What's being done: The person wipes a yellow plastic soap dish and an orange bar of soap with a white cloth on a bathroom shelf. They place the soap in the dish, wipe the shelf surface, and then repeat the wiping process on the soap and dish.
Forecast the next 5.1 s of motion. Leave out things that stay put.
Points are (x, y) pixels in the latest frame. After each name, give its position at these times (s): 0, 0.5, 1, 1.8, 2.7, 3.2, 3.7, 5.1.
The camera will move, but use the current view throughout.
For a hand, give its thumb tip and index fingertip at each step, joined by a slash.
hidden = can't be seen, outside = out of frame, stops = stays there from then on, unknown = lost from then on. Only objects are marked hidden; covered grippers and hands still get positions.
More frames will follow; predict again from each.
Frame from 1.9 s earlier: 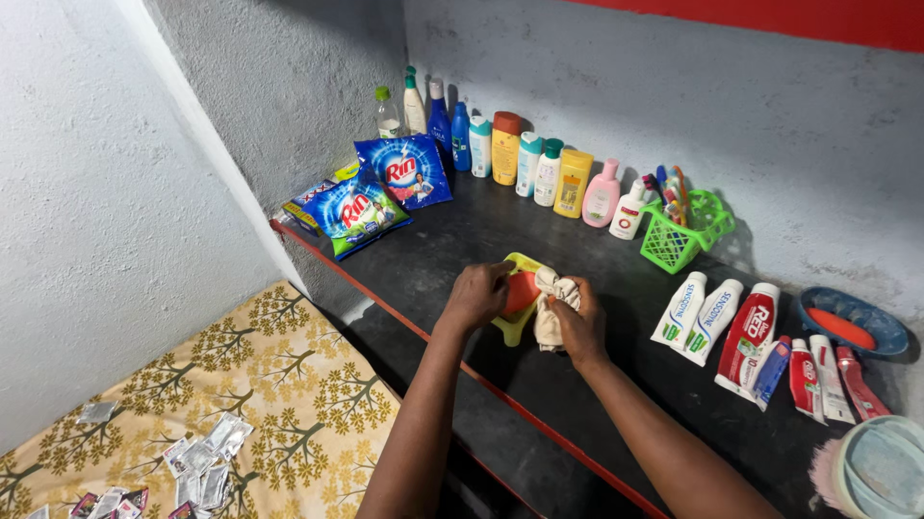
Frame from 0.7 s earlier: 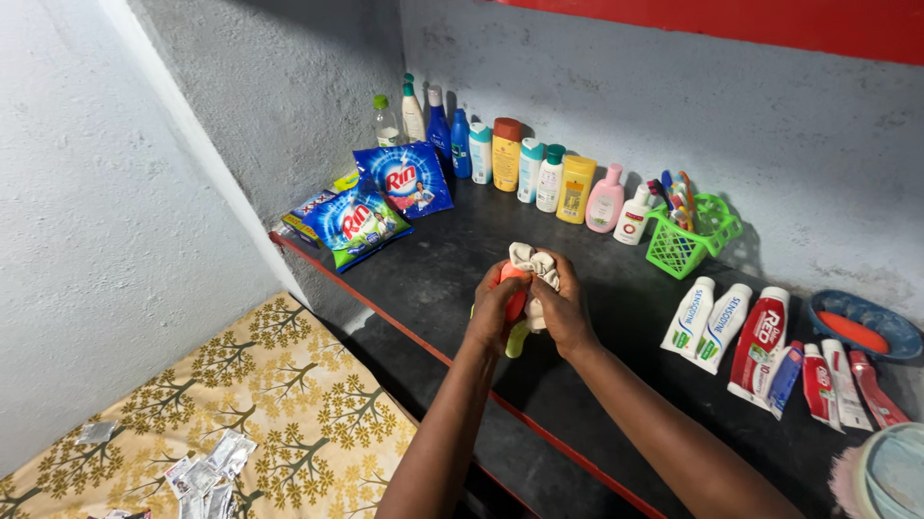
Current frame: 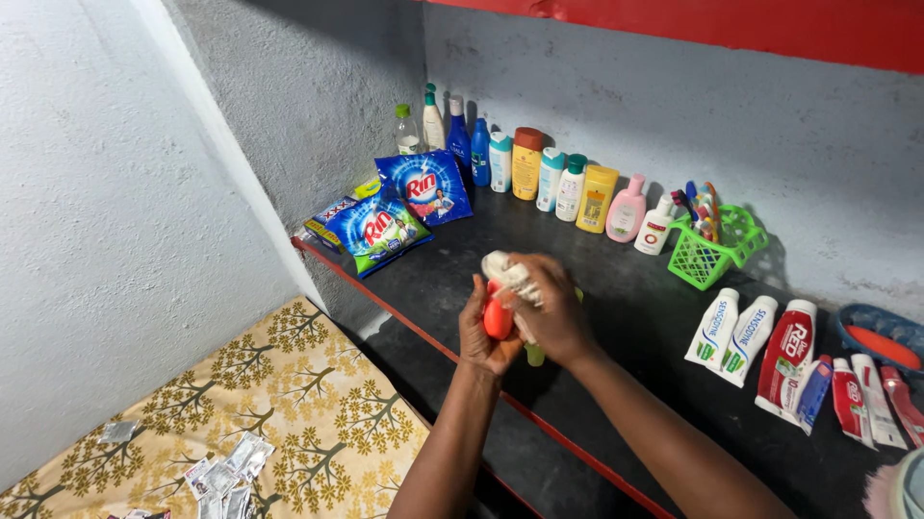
yellow plastic soap dish: (546, 332) (546, 332) (546, 332) (546, 332) (546, 332) (546, 332) (546, 332) (526, 317)
orange bar of soap: (497, 314) (473, 311) (469, 305) (467, 312) (467, 317) (458, 310) stops
white cloth: (513, 281) (490, 348) (477, 338) (476, 356) (485, 300) (474, 359) (473, 333) (539, 282)
left hand: (474, 278)/(509, 271) (441, 293)/(494, 278) (435, 289)/(492, 274) (457, 282)/(474, 278) (456, 291)/(487, 260) (424, 284)/(466, 276) (441, 289)/(462, 295) (491, 307)/(474, 298)
right hand: (509, 299)/(514, 263) (510, 363)/(487, 345) (484, 357)/(464, 337) (496, 369)/(477, 356) (481, 303)/(485, 283) (480, 371)/(472, 350) (476, 353)/(468, 323) (541, 292)/(536, 269)

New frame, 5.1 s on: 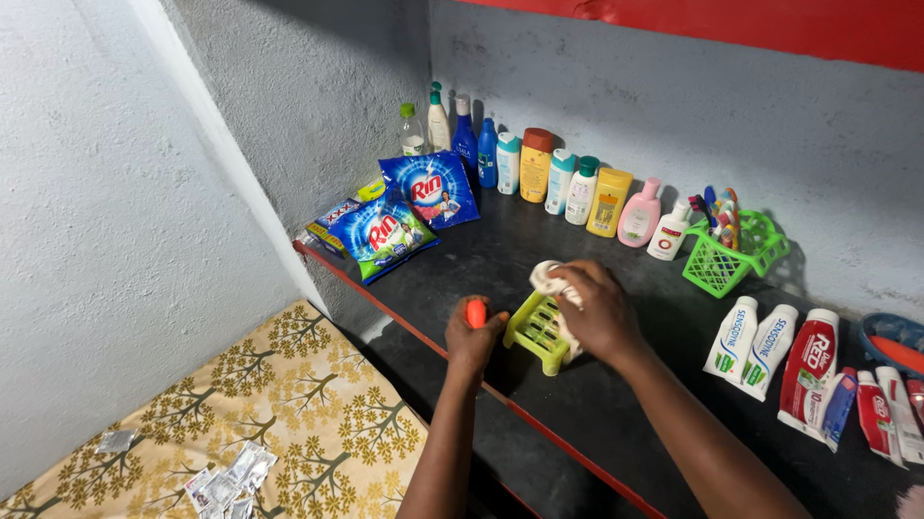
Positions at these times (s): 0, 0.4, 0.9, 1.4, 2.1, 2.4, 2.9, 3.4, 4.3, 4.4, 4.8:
yellow plastic soap dish: (543, 327) (553, 323) (553, 323) (570, 328) (566, 341) (562, 341) (560, 336) (564, 339) (576, 334) (577, 333) (586, 330)
white cloth: (557, 291) (595, 296) (599, 295) (604, 295) (574, 308) (555, 309) (558, 322) (581, 330) (631, 377) (638, 371) (599, 393)
left hand: (506, 315)/(489, 305) (508, 298)/(486, 293) (511, 287)/(484, 273) (572, 370)/(537, 290) (571, 381)/(521, 291) (573, 381)/(517, 288) (576, 382)/(520, 290) (568, 382)/(521, 296) (569, 378)/(553, 308) (571, 379)/(554, 309) (578, 382)/(553, 305)
right hand: (559, 301)/(554, 277) (593, 289)/(597, 271) (598, 287)/(601, 271) (608, 295)/(597, 273) (585, 312)/(570, 300) (564, 309)/(554, 295) (557, 335)/(544, 323) (592, 330)/(598, 323) (617, 340)/(610, 331) (626, 331)/(616, 320) (595, 367)/(576, 354)

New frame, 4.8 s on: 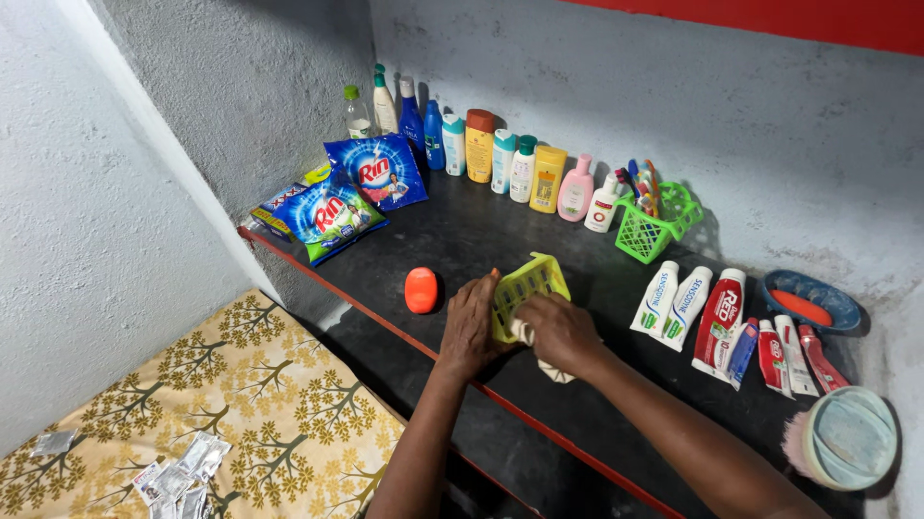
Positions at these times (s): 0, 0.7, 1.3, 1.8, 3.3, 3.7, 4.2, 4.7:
white cloth: (540, 352) (529, 351) (532, 375) (544, 367) (563, 363) (567, 365) (577, 330) (562, 376)
right hand: (536, 328)/(518, 317) (527, 339)/(515, 331) (508, 329)/(501, 317) (530, 330)/(517, 325) (523, 334)/(513, 332) (527, 333)/(515, 330) (563, 309)/(552, 305) (534, 338)/(527, 336)

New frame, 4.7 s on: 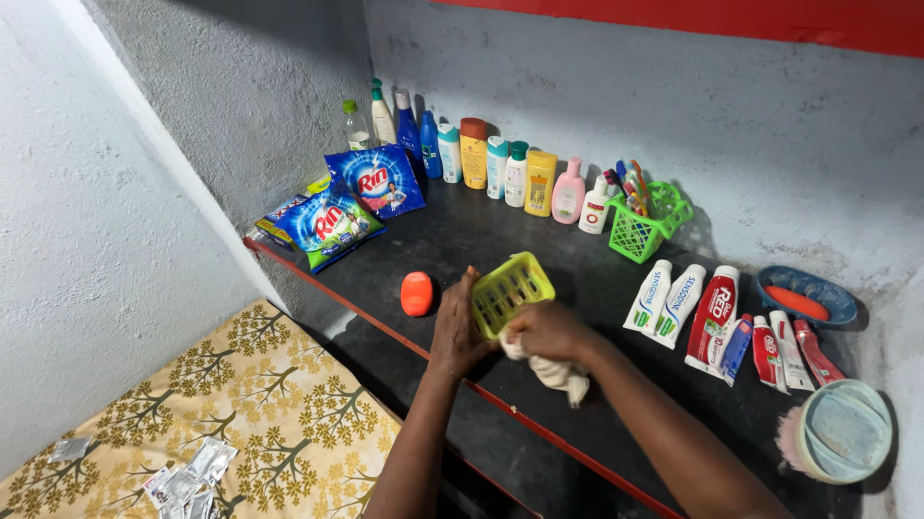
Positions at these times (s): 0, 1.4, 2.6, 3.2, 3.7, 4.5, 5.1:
white cloth: (549, 368) (567, 319) (565, 314) (563, 316) (561, 318) (562, 324) (565, 328)
left hand: (507, 342)/(469, 267) (501, 337)/(477, 273) (500, 336)/(475, 270) (504, 333)/(477, 270) (506, 329)/(478, 271) (498, 341)/(484, 274) (498, 338)/(488, 277)
right hand: (520, 330)/(514, 328) (559, 272)/(559, 272) (527, 269)/(533, 267) (525, 271)/(536, 266) (525, 267)/(524, 269) (541, 294)/(535, 273) (541, 299)/(533, 272)

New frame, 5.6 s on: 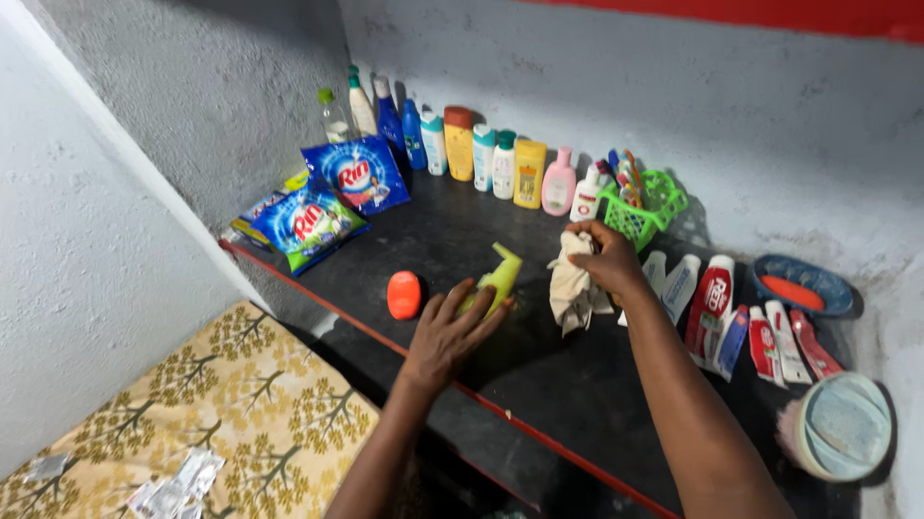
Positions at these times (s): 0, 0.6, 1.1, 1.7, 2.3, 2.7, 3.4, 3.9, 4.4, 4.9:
yellow plastic soap dish: (495, 284) (437, 279) (395, 298) (387, 352) (390, 394) (424, 397) (433, 369) (440, 361) (429, 372) (440, 362)
white cloth: (575, 284) (533, 279) (457, 368) (437, 371) (466, 402) (411, 446) (402, 424) (396, 440) (485, 434) (515, 365)
left hand: (472, 323)/(505, 300) (453, 310)/(392, 271) (393, 321)/(357, 316) (386, 374)/(354, 366) (402, 434)/(350, 394) (428, 464)/(398, 399) (443, 450)/(410, 389) (436, 415)/(414, 380) (432, 438)/(408, 373) (441, 415)/(400, 352)
right hand: (570, 259)/(567, 231) (523, 285)/(538, 251) (459, 358)/(453, 340) (455, 394)/(447, 367) (491, 396)/(478, 378) (421, 459)/(403, 460) (414, 454)/(400, 458) (407, 455)/(390, 446) (501, 419)/(481, 417) (531, 350)/(517, 338)

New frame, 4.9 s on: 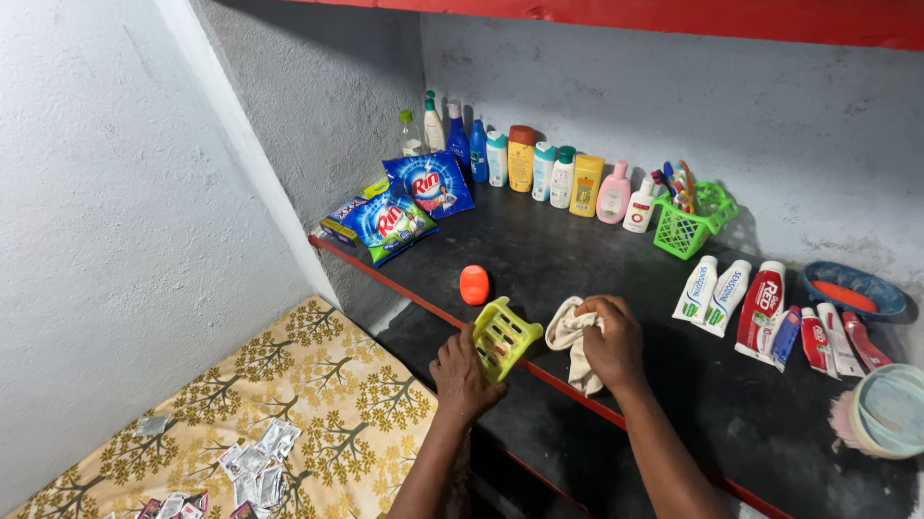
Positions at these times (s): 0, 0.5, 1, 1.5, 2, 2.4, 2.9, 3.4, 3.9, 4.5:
yellow plastic soap dish: (501, 339) (494, 344) (549, 317) (562, 334) (574, 304) (559, 309) (552, 309) (555, 311) (565, 301) (557, 308)
white cloth: (575, 339) (535, 352) (568, 324) (624, 341) (587, 355) (557, 369) (586, 277) (599, 309) (553, 329) (579, 311)
left hand: (501, 387)/(467, 327) (482, 381)/(467, 321) (540, 339)/(528, 281) (551, 343)/(566, 300) (566, 365)/(531, 301) (538, 311)/(536, 307) (539, 313)/(540, 296) stops
right hand: (590, 326)/(578, 314) (544, 348)/(536, 344) (580, 334)/(573, 334) (644, 337)/(634, 324) (602, 357)/(598, 345) (570, 374)/(569, 364) (597, 287)/(596, 267) (619, 310)/(616, 284) (563, 330)/(553, 324) (599, 313)/(584, 304)

